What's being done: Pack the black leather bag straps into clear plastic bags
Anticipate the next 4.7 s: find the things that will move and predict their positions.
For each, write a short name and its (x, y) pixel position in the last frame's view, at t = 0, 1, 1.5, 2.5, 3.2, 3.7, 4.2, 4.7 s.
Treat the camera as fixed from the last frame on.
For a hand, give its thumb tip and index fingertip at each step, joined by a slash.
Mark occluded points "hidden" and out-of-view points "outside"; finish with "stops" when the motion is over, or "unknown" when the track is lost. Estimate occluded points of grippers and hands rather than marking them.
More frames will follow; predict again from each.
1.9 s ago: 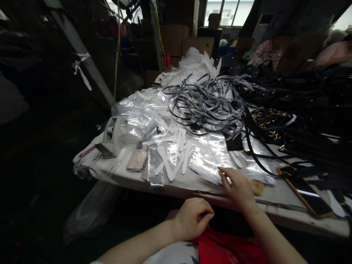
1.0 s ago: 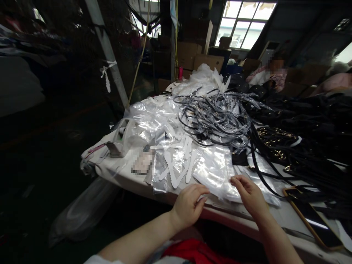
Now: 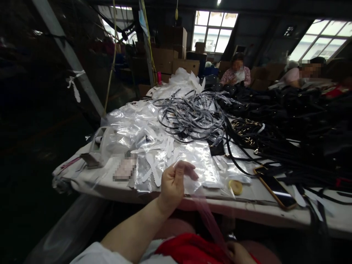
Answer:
long clear plastic sleeve bag: (205, 213) (223, 217) (223, 217) (222, 221) (226, 212) (220, 204) (222, 209) (230, 208)
black leather strap with gold clasps: hidden hidden hidden hidden (238, 163) (238, 163) (236, 163) (302, 195)
left hand: (183, 163)/(195, 169) (229, 226)/(227, 229) (227, 229)/(224, 232) (227, 232)/(221, 233) (228, 223)/(226, 224) (231, 214)/(226, 223) (222, 211)/(218, 223) (232, 211)/(230, 224)
right hand: (220, 244)/(225, 254) (229, 214)/(223, 212) (227, 212)/(223, 212) (223, 217)/(221, 218) unknown

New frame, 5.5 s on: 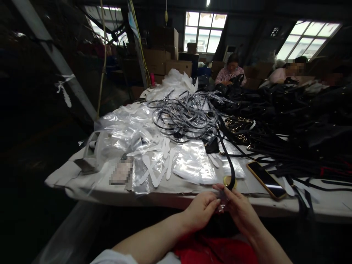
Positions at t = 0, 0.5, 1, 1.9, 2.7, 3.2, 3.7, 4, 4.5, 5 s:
long clear plastic sleeve bag: (222, 204) (226, 209) (222, 205) (222, 212) (224, 214) (212, 209) (215, 221) (210, 215) (215, 211) (218, 211)
black leather strap with gold clasps: (232, 172) (237, 185) (268, 202) (261, 197) (260, 196) (236, 188) (230, 189) (243, 190) (239, 186) (245, 187)
left hand: (222, 200)/(223, 215) (227, 215)/(227, 231) (220, 209)/(218, 219) (224, 218)/(226, 231) (226, 206)/(234, 220) (214, 198)/(211, 214) (216, 209)/(213, 226) (211, 203)/(207, 223) (217, 196)/(220, 214) (221, 200)/(223, 217)
right hand: (223, 189)/(216, 187) (230, 196)/(224, 196) (260, 195)/(248, 195) (254, 192)/(243, 193) (248, 192)/(234, 190) (238, 195)/(225, 197) (232, 192)/(225, 203) (245, 186)/(242, 185) (228, 198)/(227, 194) (235, 198)/(234, 193)

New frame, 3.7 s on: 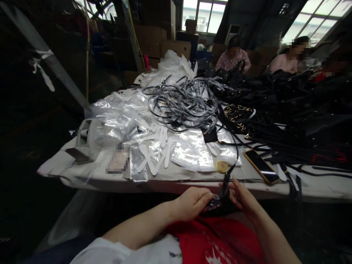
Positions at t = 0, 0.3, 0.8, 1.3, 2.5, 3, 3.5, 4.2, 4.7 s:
long clear plastic sleeve bag: (212, 205) (208, 199) (212, 196) (215, 196) (214, 192) (216, 195) (218, 195) (217, 196) (220, 190)
black leather strap with gold clasps: (228, 176) (241, 176) (237, 173) (243, 173) (237, 171) (235, 174) (235, 175) (231, 172) (234, 169)
left hand: (214, 195)/(210, 209) (208, 188)/(204, 206) (215, 182)/(217, 199) (219, 186)/(219, 201) (216, 181)/(216, 198) (219, 180)/(221, 199) (220, 182)/(225, 198) (219, 180)/(221, 195) (224, 187)/(224, 194)
right hand: (229, 178)/(222, 188) (242, 172)/(240, 172) (226, 184)/(225, 180) (233, 184)/(232, 179) (235, 171)/(231, 171) (229, 178)/(229, 175) (229, 176)/(232, 175) (232, 167)/(229, 166) (229, 173)/(226, 170)

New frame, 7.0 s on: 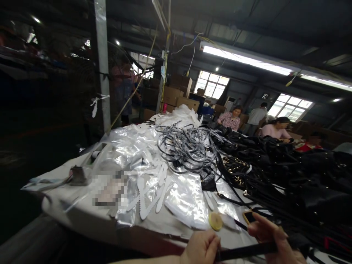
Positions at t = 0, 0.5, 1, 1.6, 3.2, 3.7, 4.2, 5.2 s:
long clear plastic sleeve bag: (216, 254) outside outside (279, 259) (188, 197) (195, 150) (200, 116) hidden
black leather strap with gold clasps: (253, 250) (280, 254) (351, 251) outside (188, 197) (195, 150) (200, 116) hidden
left hand: (220, 240)/(217, 255) (250, 238)/(251, 254) (320, 229)/(315, 244) (341, 196)/(341, 213) (158, 128)/(160, 136) unknown

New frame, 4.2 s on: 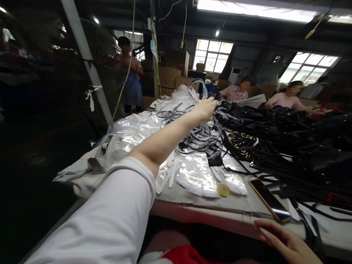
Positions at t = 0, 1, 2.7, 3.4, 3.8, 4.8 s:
long clear plastic sleeve bag: hidden (196, 176) (209, 223) (224, 223) (224, 228) (223, 224)
left hand: (214, 120)/(218, 105) (189, 222)/(191, 226) (217, 185)/(216, 198) (228, 231)/(223, 237) (225, 234)/(222, 242) (226, 235)/(223, 236)

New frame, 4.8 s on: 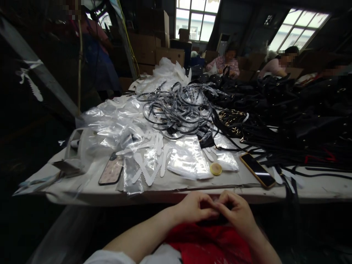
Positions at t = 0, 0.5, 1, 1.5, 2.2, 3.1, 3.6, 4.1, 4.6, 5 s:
long clear plastic sleeve bag: (216, 205) (214, 195) (213, 193) (230, 187) (216, 204) (229, 218) (219, 209) (214, 200) (207, 203) (211, 211)
black leather strap with gold clasps: hidden (231, 147) (233, 145) (238, 186) (228, 209) (261, 206) (241, 181) (225, 174) (230, 179) (232, 183)
left hand: (220, 215)/(217, 215) (215, 200)/(211, 208) (209, 202)/(203, 203) (233, 188)/(231, 193) (222, 178)/(222, 182) (227, 229)/(227, 227) (222, 203)/(220, 218) (215, 195)/(218, 209) (209, 199)/(211, 209) (212, 201)/(208, 218)
right hand: (213, 202)/(220, 210) (216, 179)/(217, 180) (246, 147)/(242, 149) (241, 192)/(237, 198) (229, 235)/(224, 241) (258, 201)/(251, 198) (225, 200)/(220, 194) (217, 191)/(208, 185) (263, 177)/(223, 173) (230, 180)/(229, 172)

